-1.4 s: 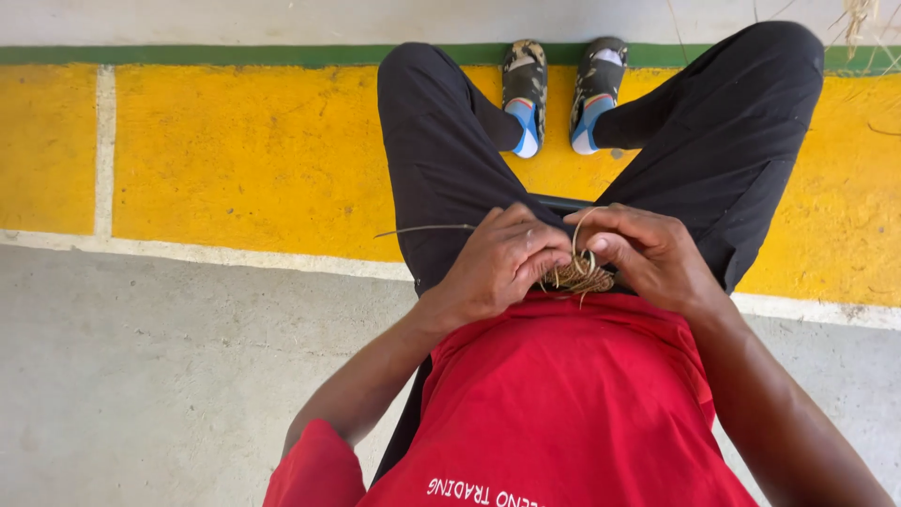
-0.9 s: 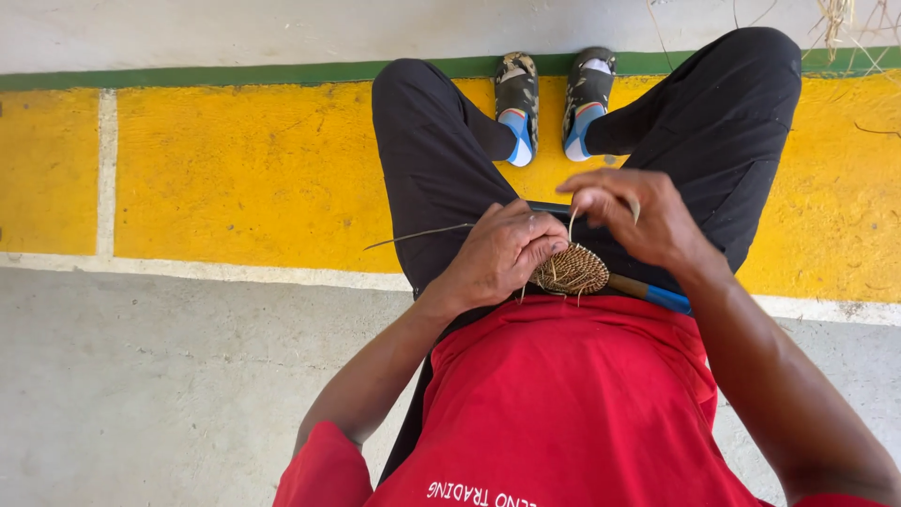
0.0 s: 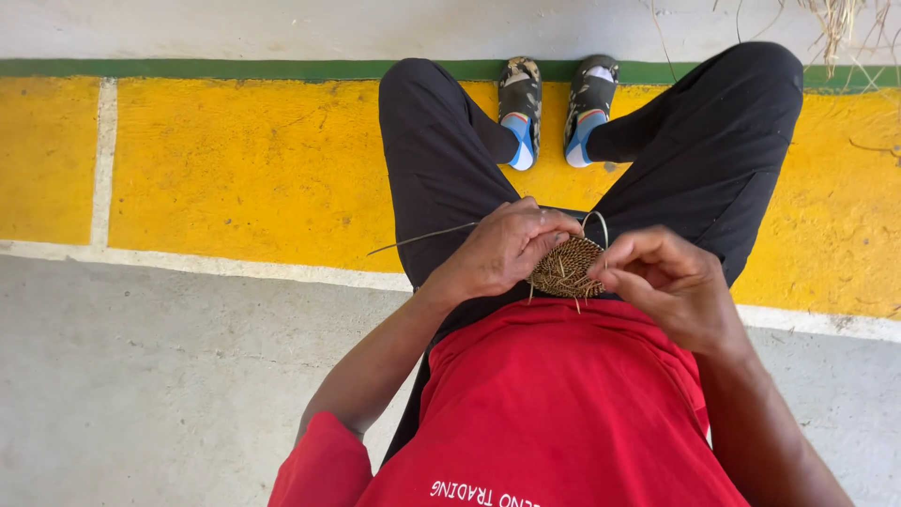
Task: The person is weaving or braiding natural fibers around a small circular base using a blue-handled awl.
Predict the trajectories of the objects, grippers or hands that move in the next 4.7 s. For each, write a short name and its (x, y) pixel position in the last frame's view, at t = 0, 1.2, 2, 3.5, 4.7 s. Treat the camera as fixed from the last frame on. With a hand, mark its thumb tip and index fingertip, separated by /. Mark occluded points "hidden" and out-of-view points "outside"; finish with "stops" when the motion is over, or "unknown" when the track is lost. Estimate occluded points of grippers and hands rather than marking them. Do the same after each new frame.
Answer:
small round woven fiber base: (566, 268) (576, 264) (578, 269) (573, 271) (583, 275)
left hand: (563, 241)/(578, 229) (569, 244)/(587, 234) (573, 245)/(587, 233) (570, 239)/(588, 229) (575, 260)/(599, 255)
right hand: (618, 284)/(608, 257) (600, 228)/(591, 217) (589, 209)/(593, 215) (608, 253)/(609, 240) (597, 245)/(592, 238)

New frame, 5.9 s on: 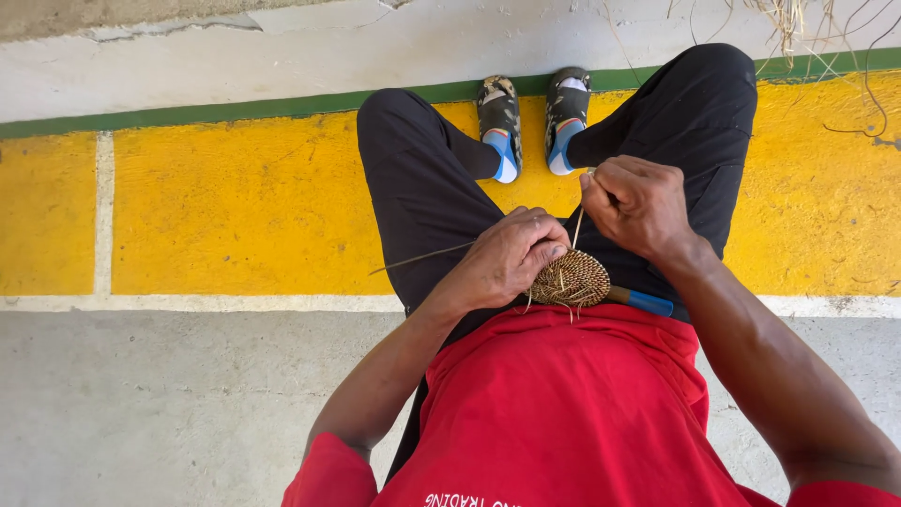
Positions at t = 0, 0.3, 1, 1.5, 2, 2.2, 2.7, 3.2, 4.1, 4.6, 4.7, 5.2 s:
small round woven fiber base: (567, 277) (564, 277) (558, 282) (553, 278) (559, 292) (550, 306) (535, 294) (552, 298) (559, 282) (560, 284) (558, 281) (553, 276)
left hand: (566, 252)/(563, 249) (563, 250)/(560, 248) (551, 252)/(567, 246) (554, 249)/(566, 239) (539, 285)/(566, 267) (536, 307)/(554, 282) (539, 344)/(506, 334) (539, 296)/(545, 280) (559, 265)/(559, 260) (560, 260)/(562, 257) (559, 258)/(560, 255) (557, 249)/(567, 244)
right hand: (586, 176)/(615, 199) (575, 180)/(598, 199) (586, 269)/(587, 257) (579, 255)/(583, 243) (591, 285)/(590, 269) (569, 310)/(567, 288) (567, 327)/(569, 311) (578, 280)/(566, 273) (572, 206)/(593, 219) (562, 215)/(594, 230) (561, 212)/(593, 228) (597, 280)/(589, 265)

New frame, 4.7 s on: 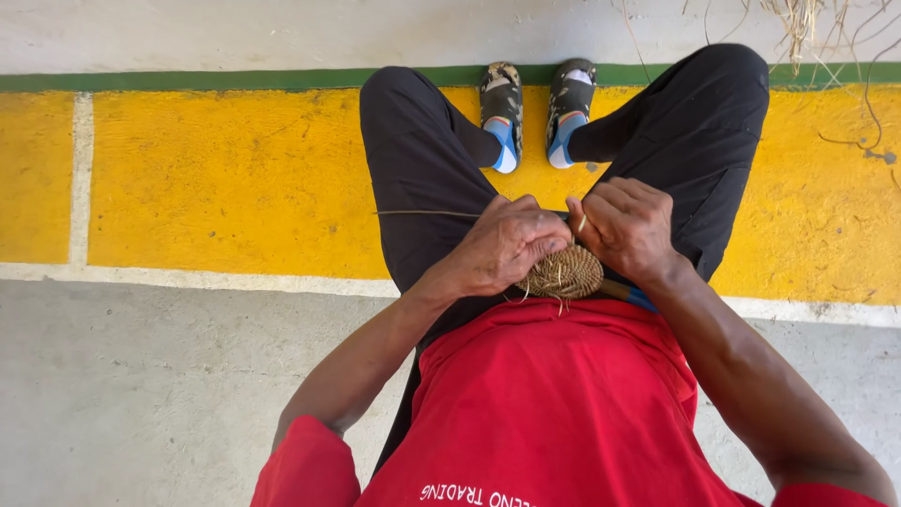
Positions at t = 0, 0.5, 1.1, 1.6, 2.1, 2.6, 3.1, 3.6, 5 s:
left hand: (563, 248)/(563, 246) (562, 239)/(571, 235) (556, 234)/(571, 226) (556, 235)/(570, 228) (564, 251)/(581, 248) (572, 244)/(571, 234) (575, 254)/(571, 251) (571, 249)/(581, 248) (582, 254)/(591, 245)
right hand: (566, 203)/(598, 220) (600, 273)/(591, 257) (584, 244)/(588, 233) (573, 247)/(578, 235) (586, 248)/(576, 243) (596, 214)/(585, 209) (583, 217)/(617, 234) (617, 236)/(611, 234) (602, 262)/(613, 255)

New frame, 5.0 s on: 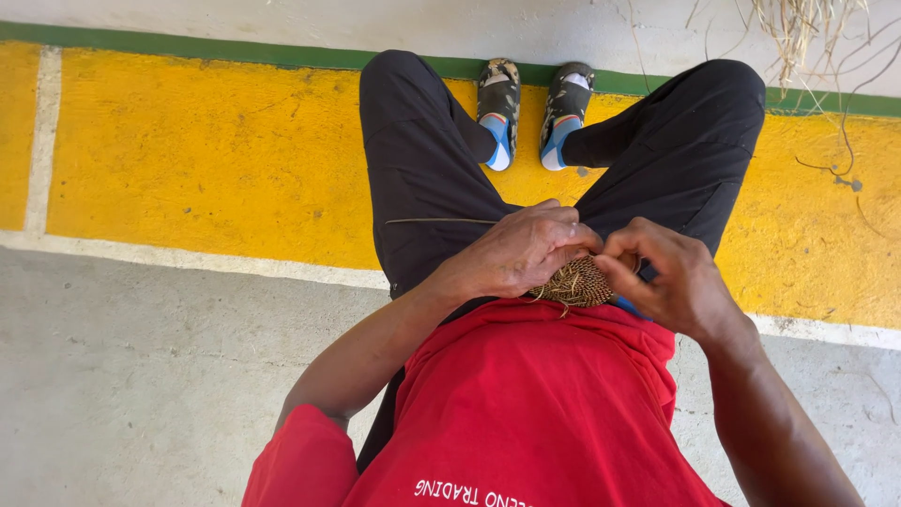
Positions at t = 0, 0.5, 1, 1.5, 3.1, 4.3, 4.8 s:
small round woven fiber base: (573, 279) (525, 246) (528, 259) (541, 253) (519, 250) (533, 232) (529, 243)
blue-handled awl: (625, 303) (628, 277) (571, 285) (581, 299) (567, 277) (579, 274) (564, 273)
left hand: (585, 255)/(594, 247) (528, 229)/(519, 213) (534, 250)/(514, 238) (542, 264)/(527, 249) unknown
right hand: (605, 264)/(616, 258) (608, 296)/(621, 267) (556, 296)/(553, 253) (562, 304)/(559, 269) (554, 285)/(554, 255) (564, 278)/(559, 240) (562, 276)/(549, 245)

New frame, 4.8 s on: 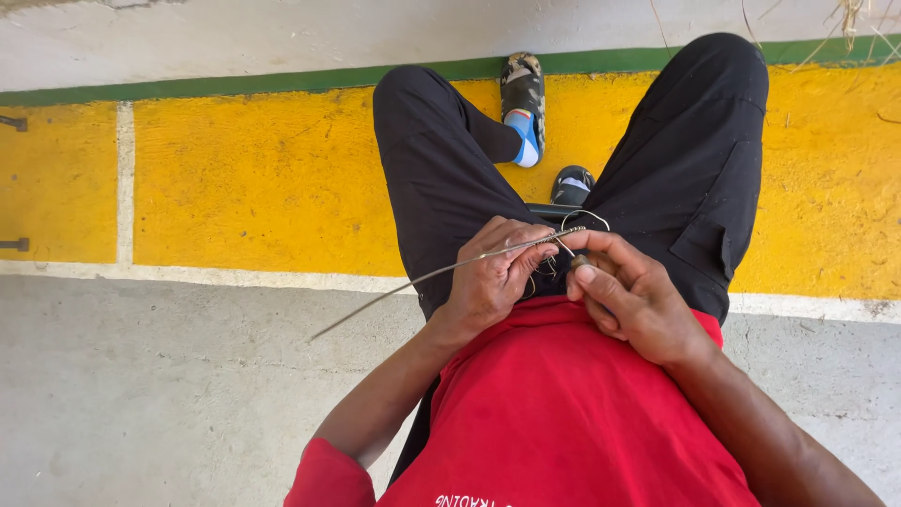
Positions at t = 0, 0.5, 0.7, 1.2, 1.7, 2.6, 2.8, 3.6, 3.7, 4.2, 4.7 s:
small round woven fiber base: (543, 242) (544, 246) (547, 244) (553, 254) (556, 252) (561, 250) (560, 252) (543, 217) (546, 218) (540, 233) (524, 279)
blue-handled awl: (584, 269) (594, 276) (587, 265) (594, 272) (603, 287) (611, 290) (609, 290) (644, 313) (638, 308) (659, 309) (685, 309)
left hand: (553, 249)/(551, 228) (552, 254)/(552, 236) (556, 254)/(556, 235) (561, 264)/(563, 248) (562, 270)/(569, 249) (566, 263)/(576, 243) (564, 268)/(575, 248) (526, 201)/(534, 195) (528, 206)/(538, 198) (531, 249)/(528, 222) (509, 272)/(490, 256)
right hand: (582, 273)/(568, 241) (576, 281)/(571, 239) (581, 276)/(572, 233) (586, 285)/(575, 250) (582, 289)/(575, 251) (589, 296)/(583, 250) (586, 300)/(579, 255) (636, 319)/(644, 296) (636, 317)/(649, 304) (574, 251)/(580, 233) (555, 285)/(555, 260)

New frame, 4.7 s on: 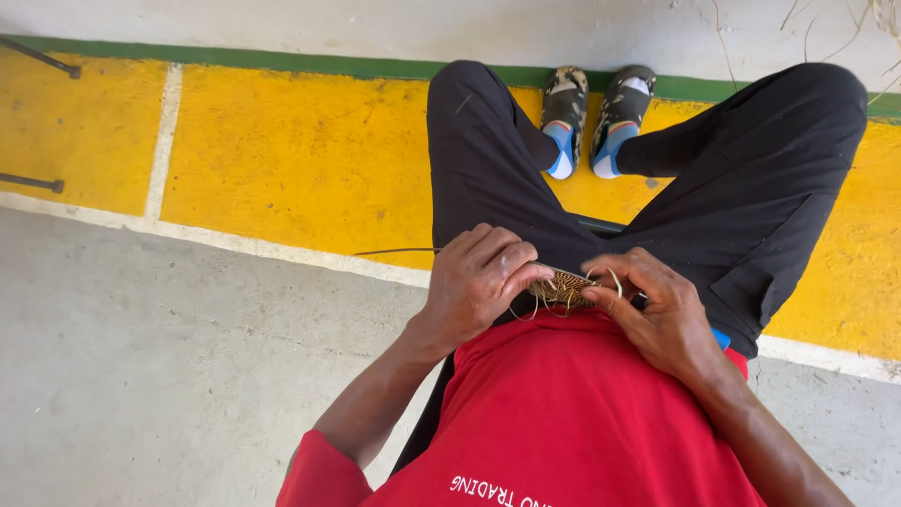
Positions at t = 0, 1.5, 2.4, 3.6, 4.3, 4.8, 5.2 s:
small round woven fiber base: (560, 284) (580, 299) (591, 275) (600, 282) stops
left hand: (548, 275)/(532, 257) (569, 291)/(582, 276) (585, 255)/(609, 248) (602, 267)/(593, 258) (604, 257)/(599, 254) (608, 266)/(604, 261) (600, 254)/(615, 252)
right hand: (589, 295)/(592, 271) (598, 300)/(599, 285) (620, 279)/(617, 263) (624, 265)/(623, 245) (631, 247)/(619, 248) (635, 245)/(630, 264) (638, 264)/(624, 252)

